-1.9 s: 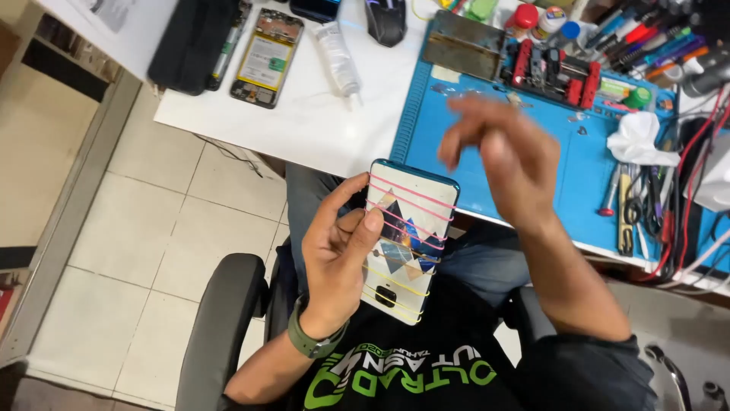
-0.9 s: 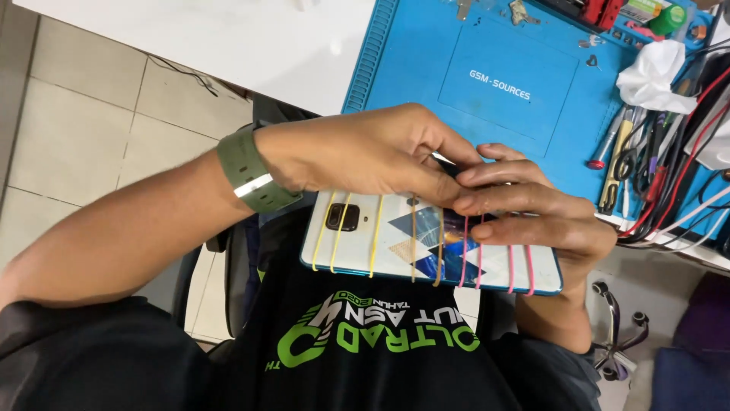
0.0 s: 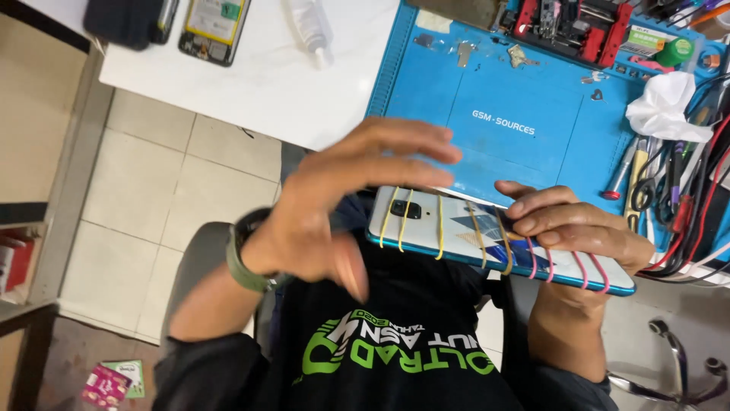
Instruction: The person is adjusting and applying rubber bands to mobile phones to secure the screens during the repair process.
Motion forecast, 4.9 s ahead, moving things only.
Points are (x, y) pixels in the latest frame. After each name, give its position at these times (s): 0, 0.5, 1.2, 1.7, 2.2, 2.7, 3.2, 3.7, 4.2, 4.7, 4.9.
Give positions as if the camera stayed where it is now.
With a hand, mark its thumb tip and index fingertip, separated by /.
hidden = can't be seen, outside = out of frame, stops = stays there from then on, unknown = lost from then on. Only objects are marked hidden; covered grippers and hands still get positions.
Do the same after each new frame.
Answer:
white and teal phone wrapped in rubber bands: (500, 240) (514, 258) (504, 251) (505, 244) (501, 248) (487, 246) (419, 173) (422, 210) (407, 197) (382, 199) (416, 170)
left hand: (360, 284)/(444, 181) (459, 308)/(442, 260) (456, 298)/(436, 266) (456, 293)/(435, 259) (485, 265)/(493, 266) (473, 277)/(451, 240) (407, 170)/(388, 112) (409, 224)/(404, 206) (398, 215)/(403, 189) (408, 215)/(411, 195) (380, 226)/(378, 144)
right hand: (552, 285)/(543, 242) (589, 270)/(560, 257) (584, 265)/(554, 256) (586, 281)/(542, 246) (555, 280)/(525, 249) (531, 270)/(513, 248) (513, 175)/(557, 174) (476, 222)/(481, 201) (452, 219)/(458, 190) (420, 216)/(424, 197) (467, 187)/(479, 170)

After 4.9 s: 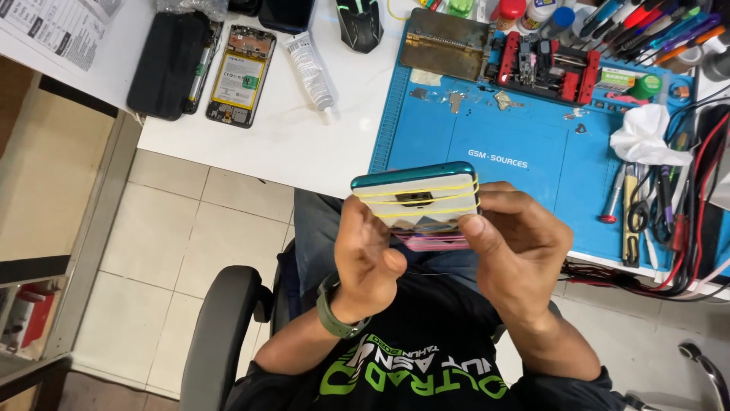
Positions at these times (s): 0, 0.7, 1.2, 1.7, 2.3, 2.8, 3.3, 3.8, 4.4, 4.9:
white and teal phone wrapped in rubber bands: (420, 208) (436, 248) (446, 253) (422, 221) (493, 187) (512, 200) (418, 215) (410, 204) (413, 201) (405, 198)
left hand: (391, 259)/(385, 186) (411, 247)/(377, 189) (426, 248)/(406, 190) (397, 206)/(374, 160) (467, 263)/(448, 231) (504, 297)/(473, 256) (450, 264)/(380, 160) (453, 242)/(375, 163) (454, 231)/(372, 162) (452, 219)/(368, 165)
right hand: (466, 220)/(475, 204) (503, 203)/(484, 173) (521, 210)/(504, 187) (526, 197)/(489, 158) (501, 226)/(506, 168) (499, 238)/(491, 175) (541, 148)/(521, 132) (444, 258)/(445, 219) (467, 241)/(484, 189) (419, 255)/(445, 218)

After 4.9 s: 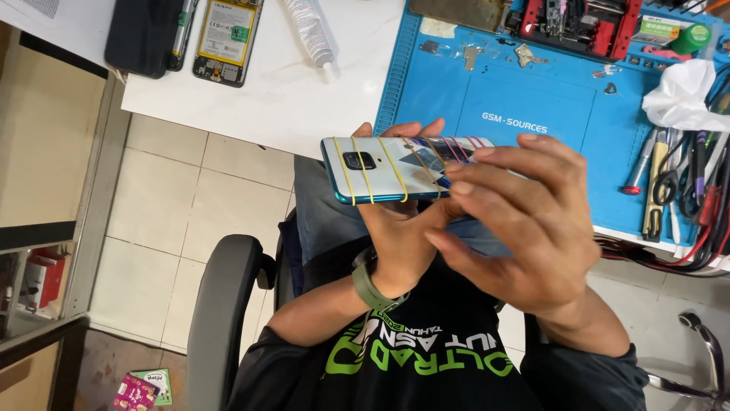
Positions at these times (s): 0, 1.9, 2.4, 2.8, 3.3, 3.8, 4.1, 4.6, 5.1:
white and teal phone wrapped in rubber bands: (413, 168) (404, 173) (384, 200) (381, 223) (369, 269) (357, 274) (416, 226) (435, 223) (468, 202)
left hand: (465, 192)/(373, 130) (447, 221)/(367, 122) (380, 202)/(377, 160) (381, 235)/(378, 200) (403, 291)/(396, 270) (400, 296)/(399, 280) (319, 303)/(262, 137) (436, 235)/(432, 219) (410, 209)/(404, 192)
right hand: (428, 232)/(459, 192) (444, 264)/(463, 189) (477, 225)/(472, 204) (475, 252)/(475, 211) (435, 281)/(448, 239) (441, 283)/(443, 258) (480, 253)/(492, 236) (495, 250)/(505, 230) (547, 235)/(562, 172)

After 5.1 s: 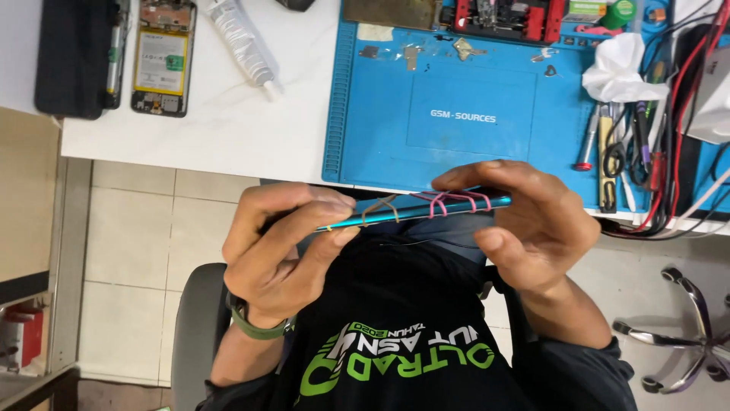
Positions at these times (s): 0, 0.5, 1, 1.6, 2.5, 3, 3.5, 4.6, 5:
white and teal phone wrapped in rubber bands: (405, 210) (423, 224) (410, 230) (419, 246) (407, 247) (408, 253) (407, 247) (274, 233) (281, 219)
left hand: (349, 224)/(341, 208) (402, 235)/(415, 200) (381, 228)/(370, 191) (385, 237)/(384, 190) (374, 245)/(371, 190) (374, 253)/(370, 196) (375, 245)/(362, 182) (246, 186)/(247, 155) (263, 164)/(256, 121)
right hand: (484, 232)/(490, 167) (461, 201)/(458, 175) (479, 243)/(486, 175) (470, 282)/(488, 186) (478, 212)/(448, 186) (471, 225)/(442, 197) (496, 226)/(442, 173) outside outside

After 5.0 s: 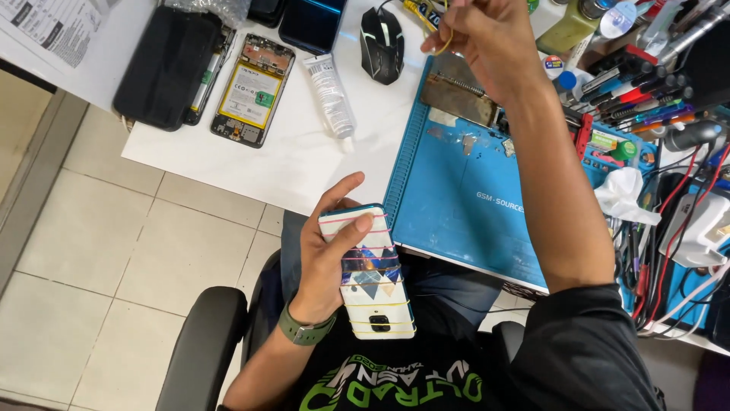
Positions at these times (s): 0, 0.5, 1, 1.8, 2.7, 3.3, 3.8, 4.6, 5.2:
white and teal phone wrapped in rubber bands: (368, 272) (407, 282) (414, 230) (481, 326) (463, 243) (458, 232) (458, 237) (494, 303) (499, 317)
yellow rubber band: (443, 41) (443, 225) (414, 227) (470, 325) (461, 236) (459, 232) (458, 235) (494, 301) (499, 316)
left hand: (368, 220)/(358, 177) (409, 225)/(400, 212) (377, 197)/(386, 166) (525, 297)/(513, 238) (476, 205)/(459, 189) (467, 198)/(453, 173) (443, 210)/(444, 171) (460, 272)/(525, 295) (467, 286)/(525, 301)
right hand: (446, 13)/(450, 22) (451, 257)/(445, 210) (460, 282)/(453, 241) (524, 284)/(511, 293) (485, 282)/(492, 278) (493, 296)/(486, 259) (510, 299)/(504, 262) (555, 286)/(540, 249) (545, 296)/(522, 246)

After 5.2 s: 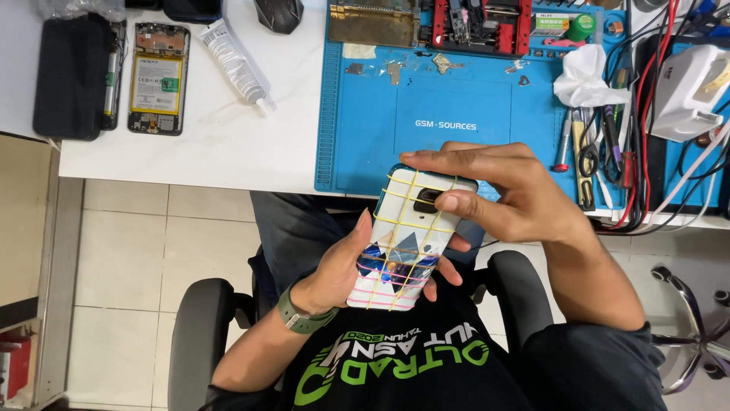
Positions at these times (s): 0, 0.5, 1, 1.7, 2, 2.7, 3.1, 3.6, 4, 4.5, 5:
white and teal phone wrapped in rubber bands: (408, 237) (369, 200) (361, 213) (371, 193) (379, 235) (356, 239) (338, 249) (380, 232) (389, 248) (346, 205) (324, 197)
yellow rubber band: (408, 236) (370, 200) (357, 211) (366, 193) (366, 248) (334, 254) (336, 256) (381, 236) (394, 246) (348, 207) (333, 197)
left hand: (365, 213)/(451, 217) (313, 193)/(407, 158) (345, 270)/(334, 153) (358, 236)/(345, 128) (379, 242)/(373, 213) (390, 238)/(387, 218) (406, 230)/(398, 219) (412, 236)/(414, 215) (356, 324)/(429, 227) (318, 167)/(380, 157) (301, 169)/(339, 142)
right hand: (442, 202)/(413, 156) (472, 201)/(493, 100) (426, 270)/(429, 235) (409, 261)/(414, 243) (429, 249)/(439, 192) (406, 239)/(412, 208) (363, 260)/(352, 224) (381, 260)/(373, 192) (403, 229)/(397, 200) (384, 287)/(395, 253) (395, 265)/(403, 243)

